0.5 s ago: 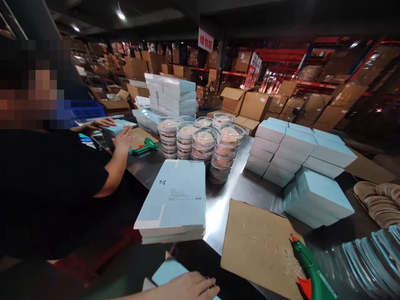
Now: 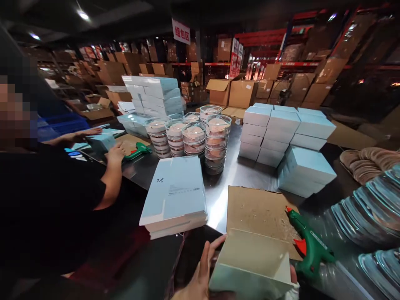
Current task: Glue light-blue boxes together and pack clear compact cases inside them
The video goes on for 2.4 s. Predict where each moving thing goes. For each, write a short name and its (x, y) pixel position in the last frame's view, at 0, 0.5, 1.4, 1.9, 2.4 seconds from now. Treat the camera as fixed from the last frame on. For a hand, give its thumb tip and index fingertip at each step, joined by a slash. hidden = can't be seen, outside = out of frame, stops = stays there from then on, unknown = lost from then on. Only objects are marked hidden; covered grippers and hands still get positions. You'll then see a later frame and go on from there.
light-blue cardboard box: (253, 268) outside (247, 268) (252, 280) (251, 270)
green hot glue gun: (308, 242) (308, 242) (357, 272) (278, 287) (314, 284)
left hand: outside/(211, 241) outside/(235, 280) (240, 252)/(236, 242) (251, 261)/(248, 249) (244, 255)/(241, 243)

